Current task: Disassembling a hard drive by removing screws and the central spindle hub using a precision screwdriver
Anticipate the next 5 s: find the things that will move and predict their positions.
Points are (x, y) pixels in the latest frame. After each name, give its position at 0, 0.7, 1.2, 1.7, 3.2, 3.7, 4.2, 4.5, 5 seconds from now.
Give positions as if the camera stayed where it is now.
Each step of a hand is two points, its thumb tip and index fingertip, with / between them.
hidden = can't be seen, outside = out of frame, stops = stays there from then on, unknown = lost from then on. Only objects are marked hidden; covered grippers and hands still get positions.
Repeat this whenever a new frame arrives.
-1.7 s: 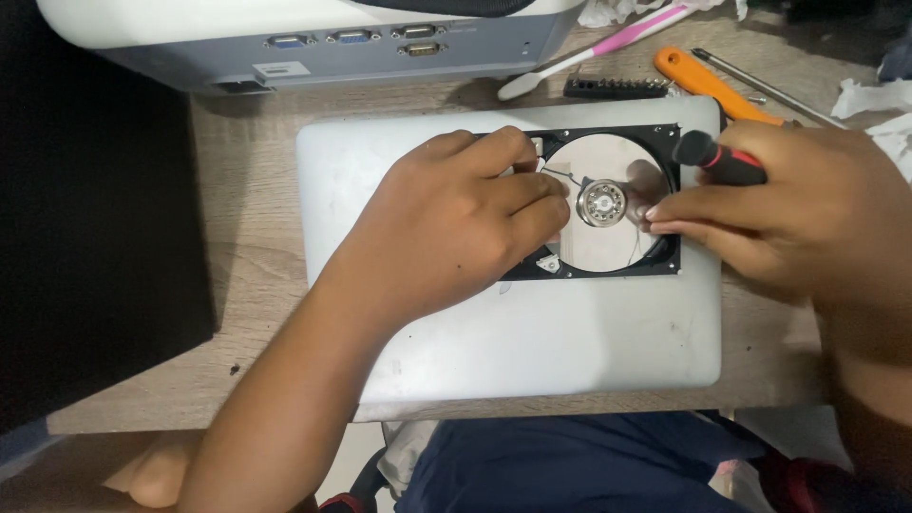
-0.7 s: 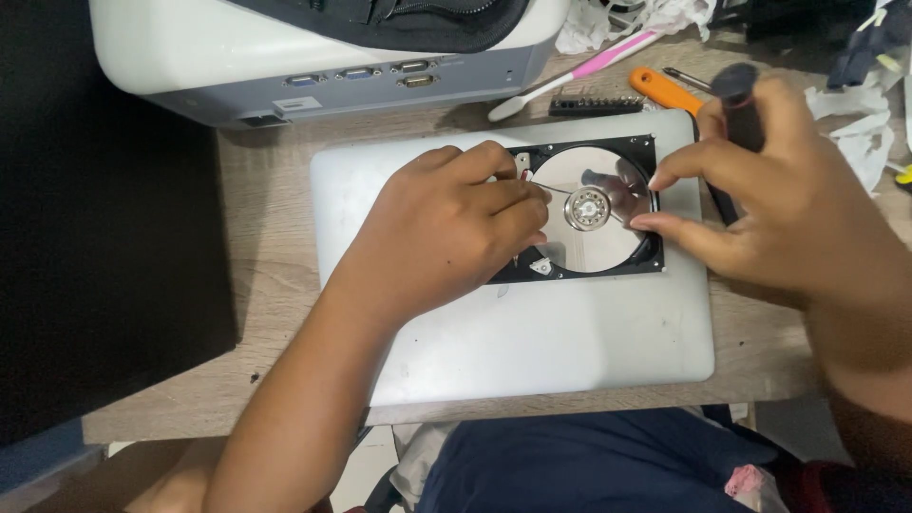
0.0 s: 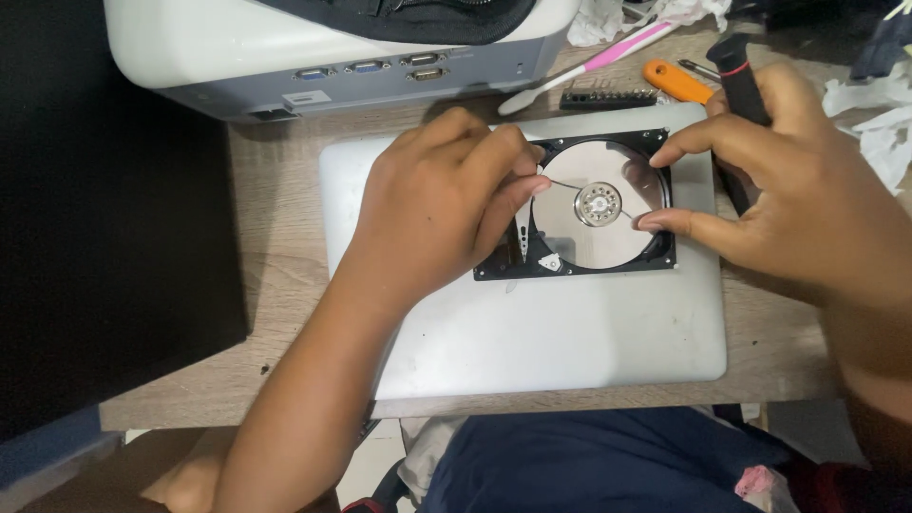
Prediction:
black and red precision screwdriver: (745, 97) (733, 99) (722, 96) (696, 112) (667, 124) (658, 124) (659, 124) (655, 127) (651, 125)
left hand: (546, 177)/(518, 168) (555, 187)/(530, 181) (560, 124)/(534, 146) (555, 126)/(531, 143) (515, 276)/(512, 280) (514, 279)/(515, 289) (526, 285)/(527, 299) (524, 279)/(526, 294) (524, 281)/(529, 289)
right hand: (649, 236)/(664, 154) (645, 234)/(655, 163) (641, 233)/(655, 176) (631, 249)/(630, 178) (615, 240)/(604, 168) (602, 223)/(607, 174) (601, 233)/(599, 171) (602, 232)/(598, 166) (599, 231)/(595, 163)

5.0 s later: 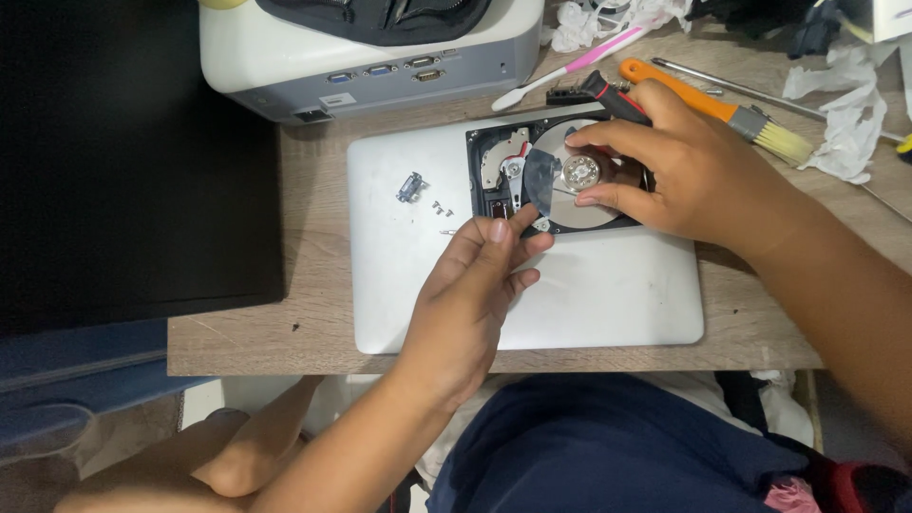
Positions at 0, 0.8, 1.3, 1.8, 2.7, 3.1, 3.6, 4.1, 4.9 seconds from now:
black and red precision screwdriver: (623, 107) (635, 110) (642, 120) (644, 123) (640, 130) (639, 133) (710, 100) (678, 107) (707, 190)
left hand: (502, 229)/(508, 238) (479, 157)/(471, 168) (548, 163)/(534, 153) (551, 173)/(536, 161) (552, 172)/(539, 162) (552, 173)/(541, 159) (553, 169)/(538, 160) (559, 161)/(539, 165) (575, 220)/(559, 193)
right hand: (583, 203)/(578, 143) (597, 196)/(589, 144) (599, 196)/(592, 153) (599, 203)/(593, 152) (597, 196)/(581, 154) (599, 200)/(580, 156) (649, 165)/(629, 116) (634, 173)/(613, 125) (652, 208)/(710, 156)

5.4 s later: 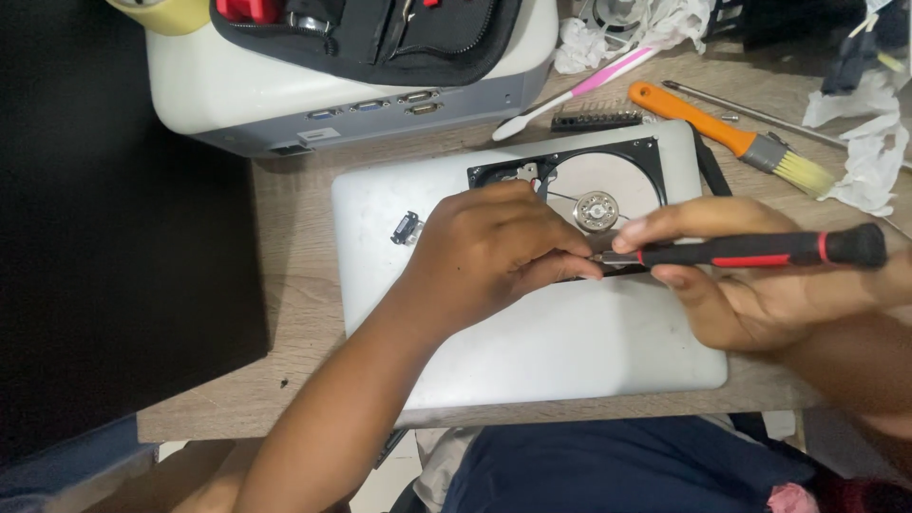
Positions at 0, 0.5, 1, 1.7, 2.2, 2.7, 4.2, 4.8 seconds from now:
black and red precision screwdriver: (741, 251) (706, 220) (678, 227) (675, 225) (670, 222) (648, 209) (629, 207) (639, 191)
left hand: (603, 275)/(587, 249) (584, 249)/(595, 232) (565, 247)/(584, 221) (575, 242)/(578, 228) (572, 241)/(589, 218) (567, 228)/(588, 209) (580, 252)/(596, 216) (468, 206)/(494, 222)
right hand: (661, 263)/(647, 227) (648, 246)/(885, 175) (638, 240)/(798, 208) (633, 232)/(750, 197) (632, 234)/(766, 202) (632, 233)/(680, 177) (684, 193)/(690, 189) (629, 188)/(680, 134)

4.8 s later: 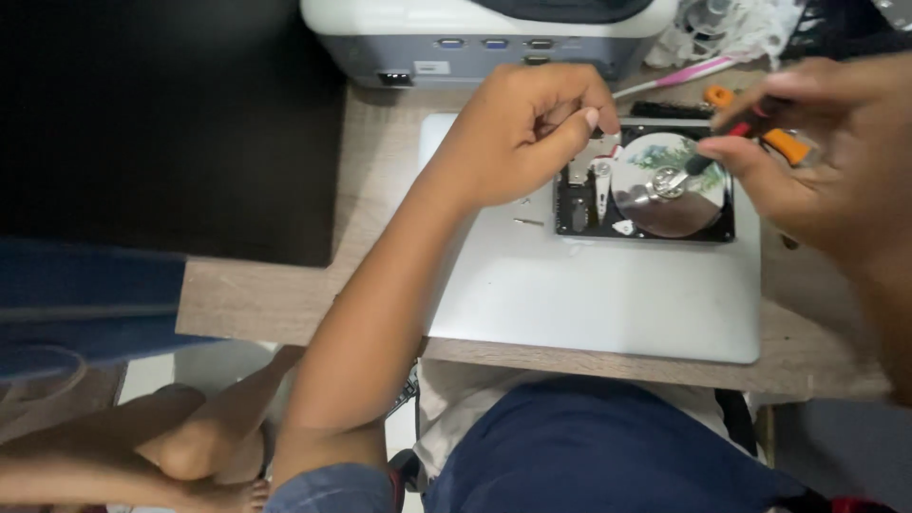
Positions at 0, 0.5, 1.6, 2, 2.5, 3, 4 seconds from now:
black and red precision screwdriver: (724, 145) (753, 146) (750, 138) (742, 151) (744, 139) (779, 120) (758, 112)
left hand: (589, 118)/(606, 138) (523, 83)/(510, 103) (550, 128)/(533, 123) (618, 176)/(606, 160) (655, 192)/(677, 178) (675, 193)/(669, 186) (661, 196)/(655, 185)
right hand: (710, 148)/(781, 88) (757, 159)/(826, 90) (737, 163)/(829, 107) (697, 189)/(781, 100) (715, 170)/(811, 89) (743, 150)/(853, 76) (767, 149)/(710, 136)

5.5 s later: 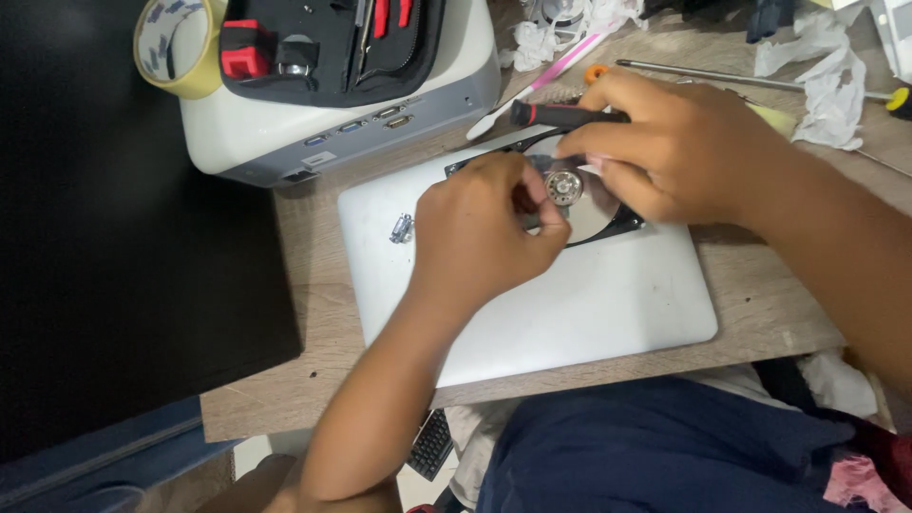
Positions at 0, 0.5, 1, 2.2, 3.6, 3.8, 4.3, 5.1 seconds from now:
black and red precision screwdriver: (577, 117) (562, 122) (569, 121) (633, 74) (802, 191) (821, 203) (740, 198) (687, 159)
round silver spindle hub clamp: (563, 187) (563, 189) (566, 188) (617, 152) (583, 157) stops
left hand: (543, 211)/(534, 202) (529, 208)/(523, 204) (551, 219)/(538, 208) (492, 157)/(492, 163) (500, 162)/(499, 177) (505, 158)/(509, 155) (540, 179)/(548, 160) (552, 199)/(551, 176)
right hand: (605, 156)/(569, 150) (579, 207)/(566, 168) (583, 212)/(565, 165) (625, 181)/(622, 127) unknown

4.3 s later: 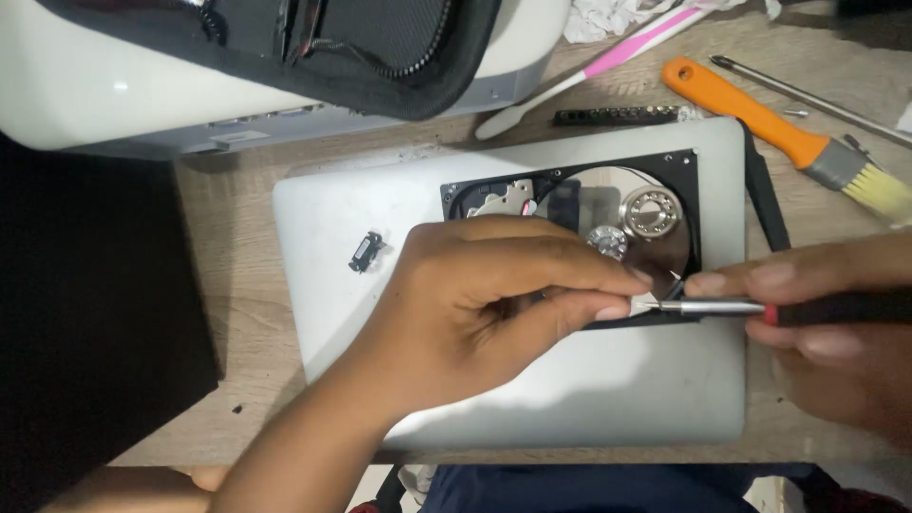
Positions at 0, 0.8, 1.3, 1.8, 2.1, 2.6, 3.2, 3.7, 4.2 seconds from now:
black and red precision screwdriver: (834, 309) (841, 309) (829, 317) (764, 326) (778, 317) (792, 365) (713, 345) (683, 352) (652, 347)
left hand: (618, 308)/(640, 283) (623, 326)/(634, 300) (632, 336)/(640, 320) (618, 333)/(639, 299) (623, 342)/(641, 303) (628, 344)/(642, 309) (544, 342)/(639, 295) (569, 426)/(636, 284) (591, 466)/(605, 281)
right hand: (811, 346)/(763, 294) (705, 309)/(742, 325) (693, 321)/(756, 291) (669, 331)/outside (674, 316)/outside (679, 360)/outside (657, 328)/(812, 429) (636, 321)/(726, 446) (637, 337)/(656, 420)

